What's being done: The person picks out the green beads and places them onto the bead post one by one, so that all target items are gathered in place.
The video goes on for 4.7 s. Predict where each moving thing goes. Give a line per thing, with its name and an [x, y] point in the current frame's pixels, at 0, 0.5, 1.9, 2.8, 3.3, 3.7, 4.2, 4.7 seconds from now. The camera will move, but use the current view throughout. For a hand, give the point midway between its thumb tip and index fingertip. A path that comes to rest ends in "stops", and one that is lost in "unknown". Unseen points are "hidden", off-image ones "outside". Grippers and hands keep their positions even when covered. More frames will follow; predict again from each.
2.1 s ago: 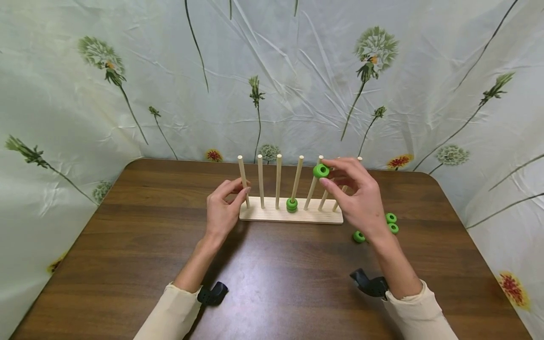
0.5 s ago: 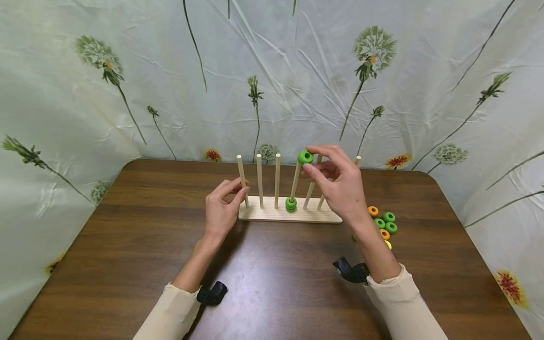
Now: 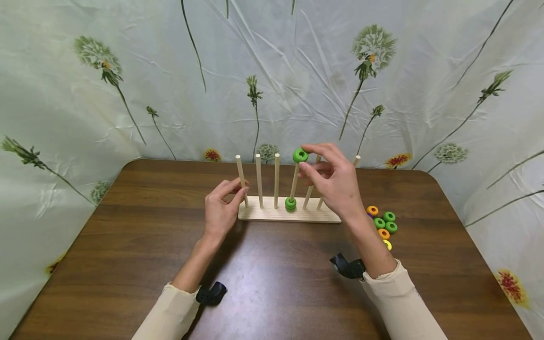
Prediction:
green wooden bead: [300, 156] [292, 198] stops
right hand: [298, 157] [305, 161] [344, 186] [364, 194] [373, 199] [379, 204] [383, 211] [386, 215]

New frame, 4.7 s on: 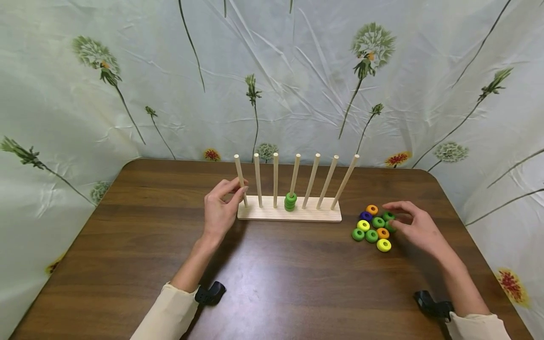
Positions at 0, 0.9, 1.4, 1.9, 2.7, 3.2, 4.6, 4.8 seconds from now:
green wooden bead: [388, 216] [388, 216] [387, 217] [382, 218] [380, 209] [374, 198] [357, 185] [351, 185]
green wooden bead: [390, 227] [387, 225] [382, 224] [377, 227] stops
green wooden bead: [378, 222] [378, 222] [370, 221] stops
right hand: [386, 214] [388, 220] [385, 219] [381, 221] [377, 210] [373, 199] [354, 186] [349, 186]

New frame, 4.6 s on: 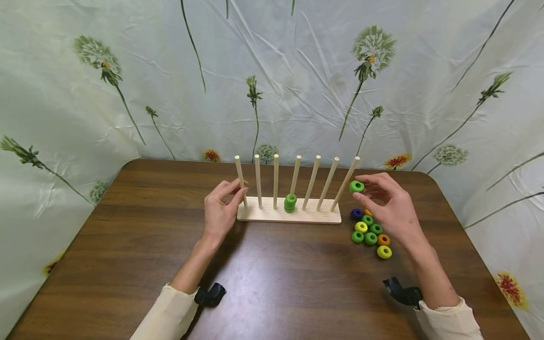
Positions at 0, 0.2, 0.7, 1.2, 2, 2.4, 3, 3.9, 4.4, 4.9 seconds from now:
green wooden bead: [357, 187] [352, 186] [337, 185] [329, 181] [317, 174] [313, 169] [304, 163] [301, 156] [292, 194] [292, 194]
right hand: [354, 187] [350, 187] [335, 188] [328, 184] [317, 178] [313, 172] [301, 166] [298, 159] [298, 165] [316, 170]

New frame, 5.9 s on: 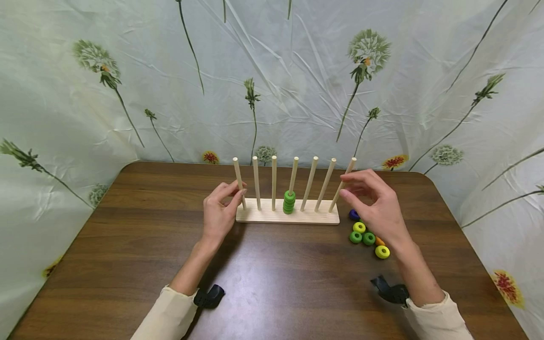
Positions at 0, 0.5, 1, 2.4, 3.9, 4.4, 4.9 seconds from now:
green wooden bead: [375, 229] [375, 229] [375, 229] [375, 229] [376, 214] [373, 204] [366, 199]
right hand: [340, 187] [351, 192] [361, 199] [378, 224] [374, 211] [369, 204] [364, 200]

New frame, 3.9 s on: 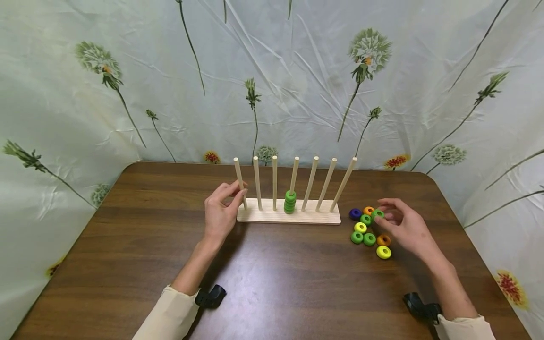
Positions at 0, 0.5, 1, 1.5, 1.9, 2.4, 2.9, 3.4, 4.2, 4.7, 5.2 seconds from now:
green wooden bead: [377, 214] [374, 204] [367, 199] [359, 195] [352, 194] [345, 192] [336, 190] [324, 186] [310, 176] [299, 164] [298, 157]
right hand: [376, 211] [370, 204] [365, 200] [357, 197] [351, 196] [343, 193] [335, 191] [323, 189] [309, 178] [298, 168] [297, 161]

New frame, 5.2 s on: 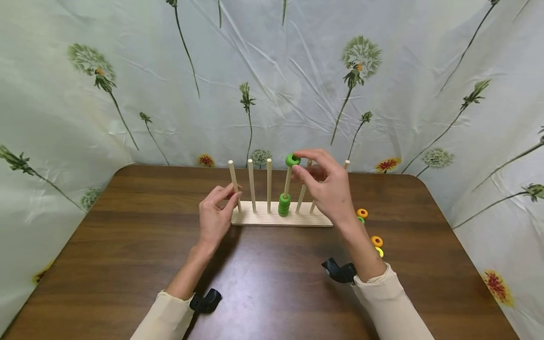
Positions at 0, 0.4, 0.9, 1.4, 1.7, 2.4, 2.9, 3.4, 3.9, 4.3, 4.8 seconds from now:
green wooden bead: [292, 160] [286, 193] stops
green wooden bead: [361, 221] [361, 221] [361, 221] [361, 221] [361, 221] [361, 221] [361, 221] [361, 221] [361, 221] [358, 222] [363, 210]
right hand: [291, 163] [291, 165] [309, 171] [329, 181] [343, 187] [355, 207] [358, 217] [360, 221] [359, 223] [357, 222] [361, 210]

